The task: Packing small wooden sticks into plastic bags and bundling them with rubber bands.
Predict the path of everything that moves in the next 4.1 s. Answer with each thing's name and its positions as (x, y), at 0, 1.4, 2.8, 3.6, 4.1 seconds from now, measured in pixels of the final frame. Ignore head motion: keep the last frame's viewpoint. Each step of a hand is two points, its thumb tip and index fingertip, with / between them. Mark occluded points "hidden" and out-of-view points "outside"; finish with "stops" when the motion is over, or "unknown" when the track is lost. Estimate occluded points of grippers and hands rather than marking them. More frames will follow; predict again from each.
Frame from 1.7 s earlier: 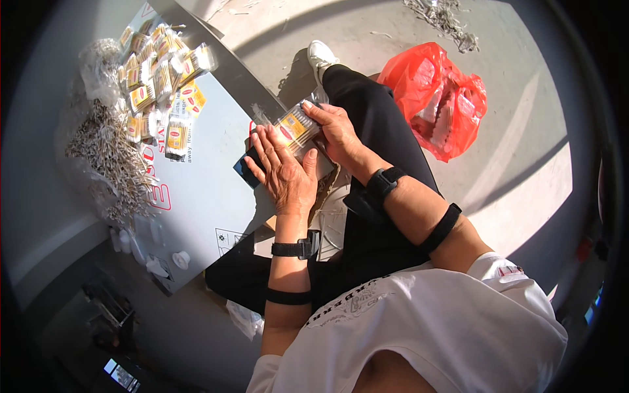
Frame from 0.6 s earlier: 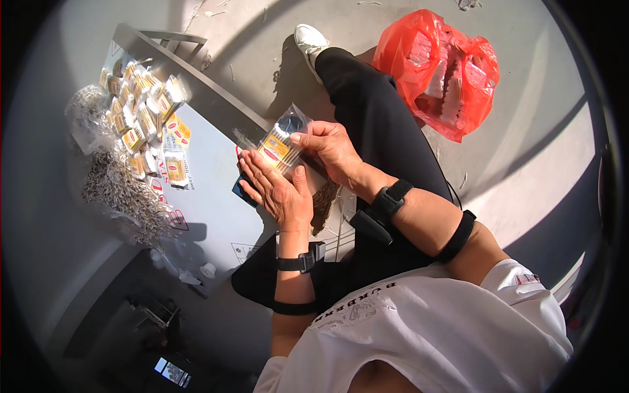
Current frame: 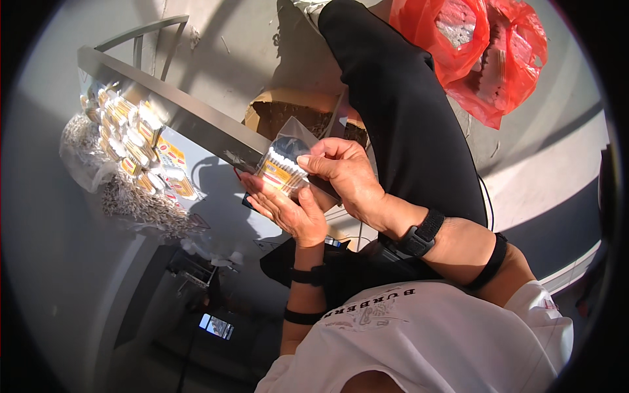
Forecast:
right hand: (300, 158)/(308, 163) (290, 150)/(298, 159) (277, 166)/(285, 161) (272, 145)/(283, 133) (273, 142)/(290, 133)

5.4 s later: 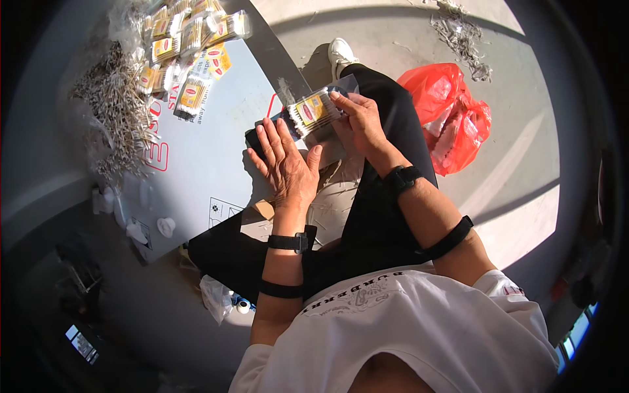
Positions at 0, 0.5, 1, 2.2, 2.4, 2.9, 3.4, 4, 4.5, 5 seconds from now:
left hand: (319, 144)/(276, 120) (326, 142)/(281, 116) (329, 134)/(285, 105) (325, 139)/(280, 114) (331, 143)/(286, 117) (329, 144)/(288, 116) unknown
right hand: (330, 94)/(331, 107) (332, 94)/(331, 105) (337, 85)/(333, 102) (330, 90)/(332, 97) (332, 95)/(337, 102) (342, 80)/(339, 89) (334, 82)/(331, 92) (341, 83)/(338, 92) (301, 118)/(299, 114) (161, 128)/(164, 106)

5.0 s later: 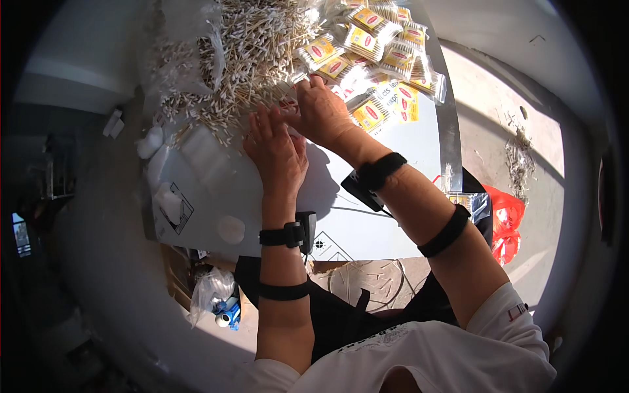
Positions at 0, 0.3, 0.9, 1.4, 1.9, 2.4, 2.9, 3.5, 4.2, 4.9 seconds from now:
small bunch of wooden cotton swabs: hidden hidden (339, 179) (349, 202) (347, 197) (338, 192) (336, 183) (322, 181) (351, 181) (349, 187)
left hand: (297, 136)/(274, 108) (297, 123)/(263, 95) (313, 179)/(324, 150) (320, 184)/(323, 174) (318, 194)/(328, 191) (322, 204)/(324, 202) (300, 180)/(299, 173) (290, 199)/(288, 198) (324, 203)/(325, 200) (328, 200)/(335, 186)
right hand: (287, 115)/(304, 95) (290, 105)/(298, 100) (362, 190)/(361, 183) (372, 207)/(372, 201) (375, 205)/(377, 201) (366, 199)/(365, 190) (366, 243)/(370, 236) (327, 164)/(329, 158) (375, 187)/(374, 182) (370, 190)/(364, 185)

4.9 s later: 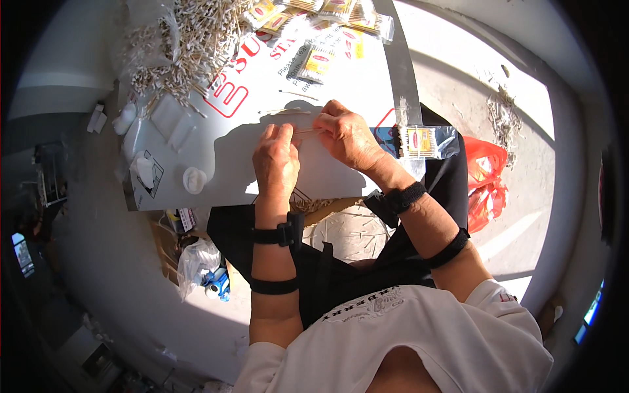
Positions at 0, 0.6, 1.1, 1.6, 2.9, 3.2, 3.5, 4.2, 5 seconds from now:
left hand: (286, 145)/(291, 129) (288, 145)/(285, 138) (227, 82)/(216, 89) (220, 88)/(217, 91) (277, 111)/(278, 109) (267, 86)/(267, 83) (274, 100)/(275, 94) (262, 102)/(264, 97) (325, 144)/(299, 105)
right hand: (326, 130)/(319, 125) (313, 125)/(317, 123) (313, 112)/(315, 110) (314, 119)/(317, 118) (313, 100)/(312, 89) (315, 109)/(317, 102) (323, 110)/(324, 102) (302, 107)/(307, 107) (341, 109)/(335, 97)

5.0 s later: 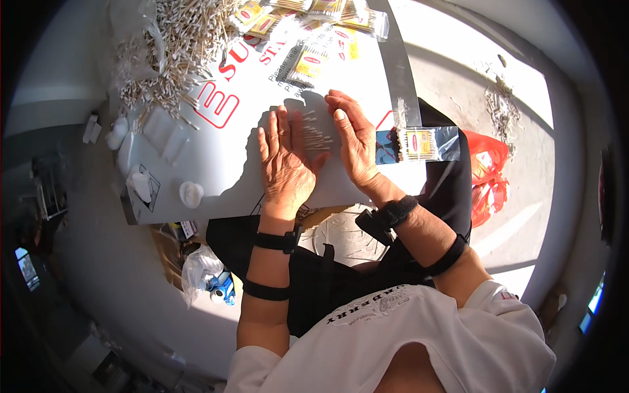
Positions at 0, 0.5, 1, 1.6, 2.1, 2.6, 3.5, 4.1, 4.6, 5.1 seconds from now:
small bunch of wooden cotton swabs: (312, 132) (301, 134) (304, 140) stops
left hand: (322, 148)/(292, 109) (283, 133)/(265, 110) (287, 142)/(274, 113) (242, 83)/(227, 68) (232, 83)/(227, 87) (247, 87)/(244, 81) (204, 25)/(190, 34) (217, 94)/(213, 94) (265, 183)/(261, 172) (247, 136)/(244, 130)
right hand: (336, 113)/(329, 99) (316, 116)/(314, 96) (325, 162)/(322, 154) (328, 160)/(327, 146) stops

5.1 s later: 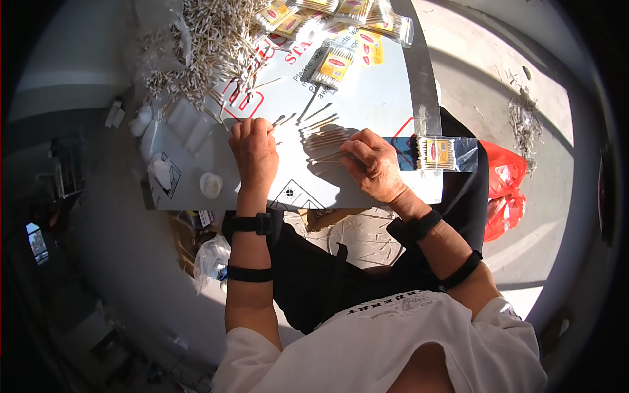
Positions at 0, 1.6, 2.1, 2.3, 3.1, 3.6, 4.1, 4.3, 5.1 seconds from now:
small bunch of wooden cotton swabs: (323, 143) (340, 137) (330, 138) (339, 139) (338, 143) (345, 144) (348, 150) (341, 152) (350, 151)
right hand: (347, 162)/(345, 150) (364, 136)/(362, 117) (348, 116)/(341, 99) (360, 109)/(353, 95) (355, 123)/(353, 103) (357, 154)/(358, 144) (375, 136)/(375, 114) (366, 137)/(368, 114) (365, 171)/(368, 168)

